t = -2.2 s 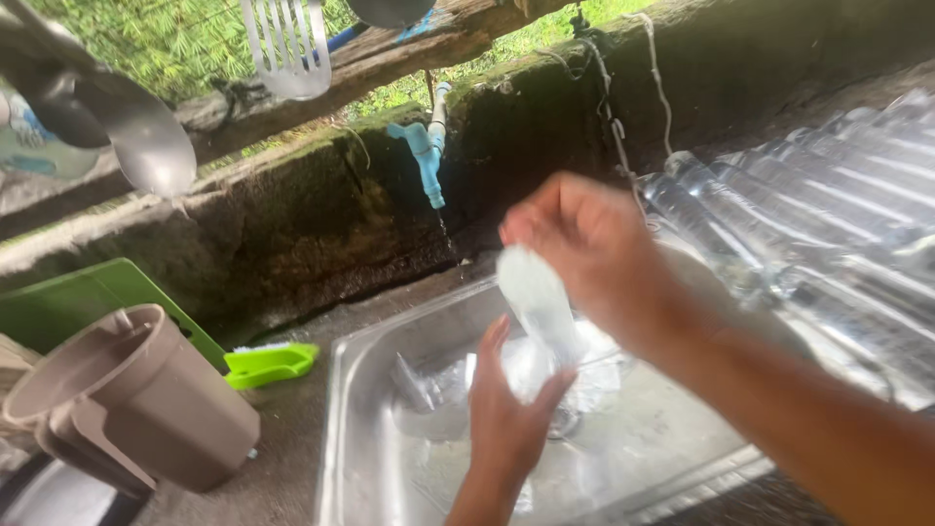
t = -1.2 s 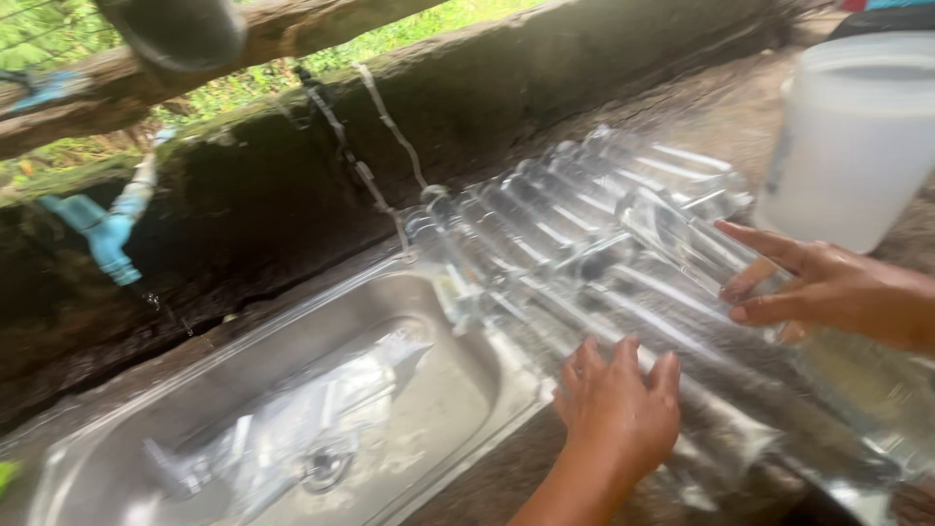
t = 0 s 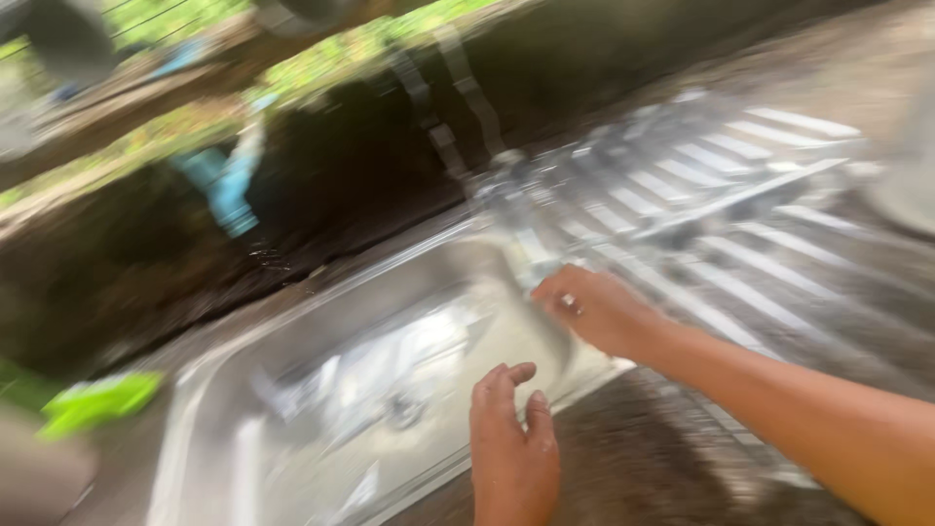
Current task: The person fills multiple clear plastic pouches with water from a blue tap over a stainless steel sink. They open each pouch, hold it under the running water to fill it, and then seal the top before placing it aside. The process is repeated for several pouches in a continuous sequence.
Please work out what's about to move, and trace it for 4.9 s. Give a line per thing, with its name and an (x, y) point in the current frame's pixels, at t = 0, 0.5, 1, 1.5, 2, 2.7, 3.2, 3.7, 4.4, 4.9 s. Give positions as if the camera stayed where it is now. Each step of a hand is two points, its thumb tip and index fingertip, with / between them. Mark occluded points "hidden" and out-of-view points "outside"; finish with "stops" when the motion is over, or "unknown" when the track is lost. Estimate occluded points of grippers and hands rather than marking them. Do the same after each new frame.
clear plastic pouch: hidden hidden (343, 391) (376, 344) (442, 299) (326, 350) (346, 279) (327, 266) (324, 261) (335, 265)
left hand: (539, 396)/(532, 368) (416, 420)/(425, 397) (340, 417)/(340, 393) (308, 463)/(313, 462) (217, 486)/(234, 473) (310, 310)/(298, 333) (300, 218)/(299, 239) (201, 155)/(227, 159) (289, 190)/(295, 192) (291, 199)/(308, 200)
right hand: (556, 308)/(544, 299) (481, 419)/(471, 419) (330, 365)/(333, 343) (440, 219)/(444, 203) (509, 200)/(522, 192) (319, 284)/(338, 280) (325, 222)/(328, 213) (311, 184)/(310, 186) (300, 206)/(311, 200) (298, 208)/(301, 200)

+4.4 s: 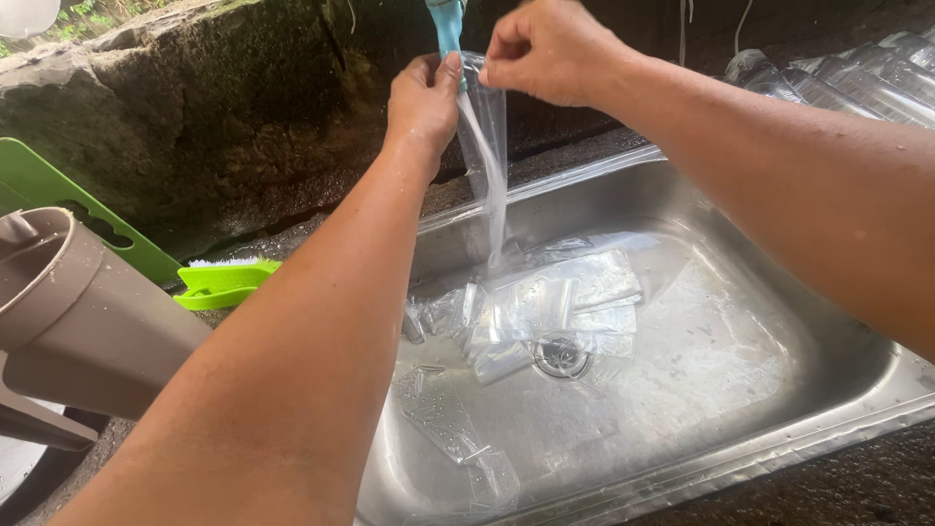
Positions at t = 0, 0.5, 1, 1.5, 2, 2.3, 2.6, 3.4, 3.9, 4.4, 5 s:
clear plastic pouch: (488, 164) (502, 171) (506, 171) (509, 167) (508, 168) (504, 169) (503, 170) (498, 168) (496, 168) (494, 161) (497, 172)
left hand: (457, 55)/(452, 62) (457, 69)/(468, 76) (466, 68)/(467, 78) (464, 71)/(470, 87) (464, 70)/(458, 68) (464, 71)/(460, 71) (466, 71)/(463, 74) (464, 73)/(464, 73) (463, 73)/(461, 75) (464, 80)/(459, 76) (463, 83)/(462, 84)
right hand: (488, 79)/(498, 73) (485, 81)/(487, 70) (488, 78)/(497, 72) (491, 86)/(506, 73) (497, 85)/(511, 70) (501, 86)/(511, 72) (497, 82)/(512, 70) (499, 82)/(507, 72) (500, 78)/(506, 69) (491, 70)/(490, 50) (409, 35)/outside

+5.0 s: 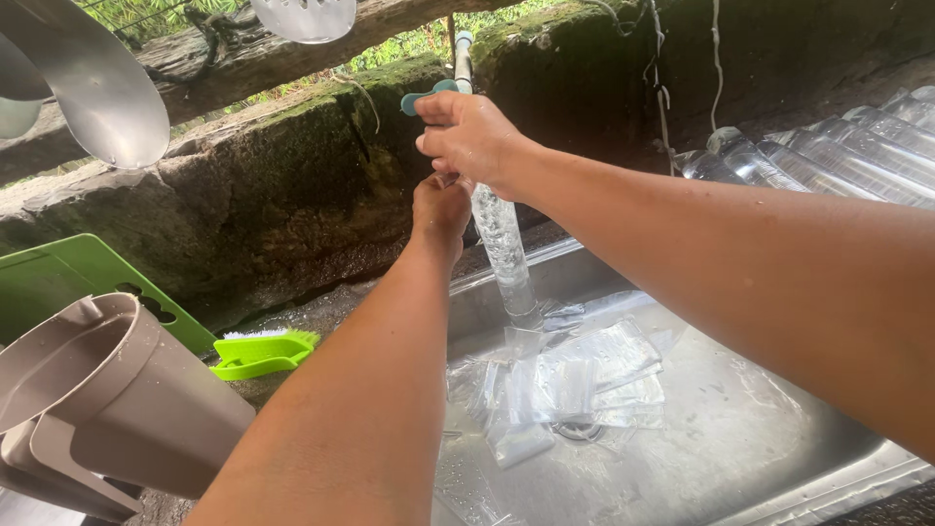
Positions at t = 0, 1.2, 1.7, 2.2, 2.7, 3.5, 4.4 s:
clear plastic pouch: (503, 245) (488, 263) (507, 289) (500, 322) (503, 285) (498, 268) (501, 263)
left hand: (470, 173)/(468, 173) (465, 187)/(462, 190) (472, 185)/(468, 186) (492, 175)/(482, 179) (471, 195)/(472, 200) (444, 163)/(450, 175) (417, 105)/(416, 106)
right hand: (424, 142)/(415, 105) (499, 205)/(471, 167) (493, 195)/(490, 183) (496, 171)/(504, 176) (501, 176)/(503, 186) (496, 177)/(504, 180) (495, 176)/(501, 177)

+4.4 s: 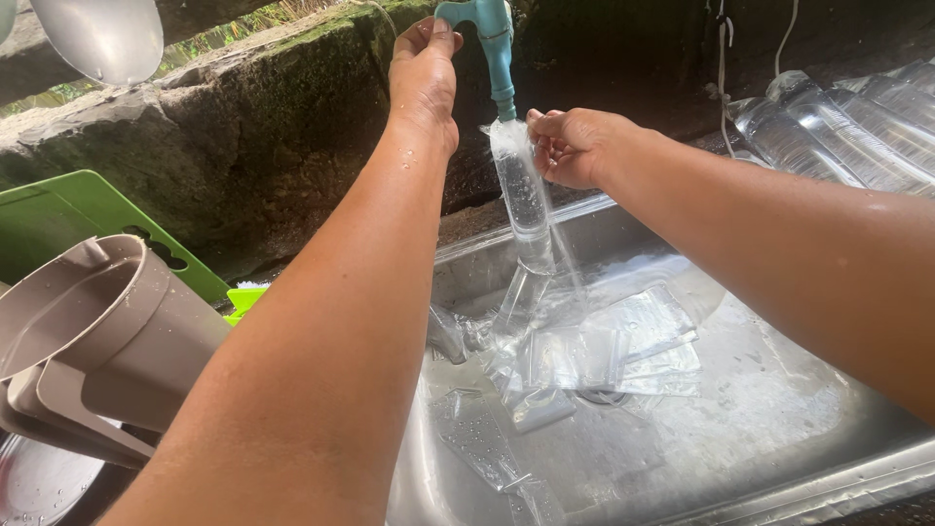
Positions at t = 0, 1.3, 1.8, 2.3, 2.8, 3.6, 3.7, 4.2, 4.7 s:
clear plastic pouch: (527, 216) (511, 281) (591, 330) (691, 389) (659, 422) (649, 461) (635, 457) (632, 423) (621, 459)
left hand: (444, 25)/(443, 28) (501, 162)/(493, 152) (600, 164)/(623, 159) (811, 74)/(726, 139) (691, 249)/(671, 259) (582, 294)/(583, 304) (573, 288)/(575, 296) (655, 309)/(624, 275) (651, 371)/(649, 381)
right hand: (528, 116)/(535, 118) (515, 153)/(543, 127) (552, 112)/(568, 59) (722, 277)/(624, 214) (639, 427)/(635, 280) (594, 312)/(568, 297) (584, 304)/(570, 300) (626, 247)/(609, 268) (618, 307)/(611, 302)

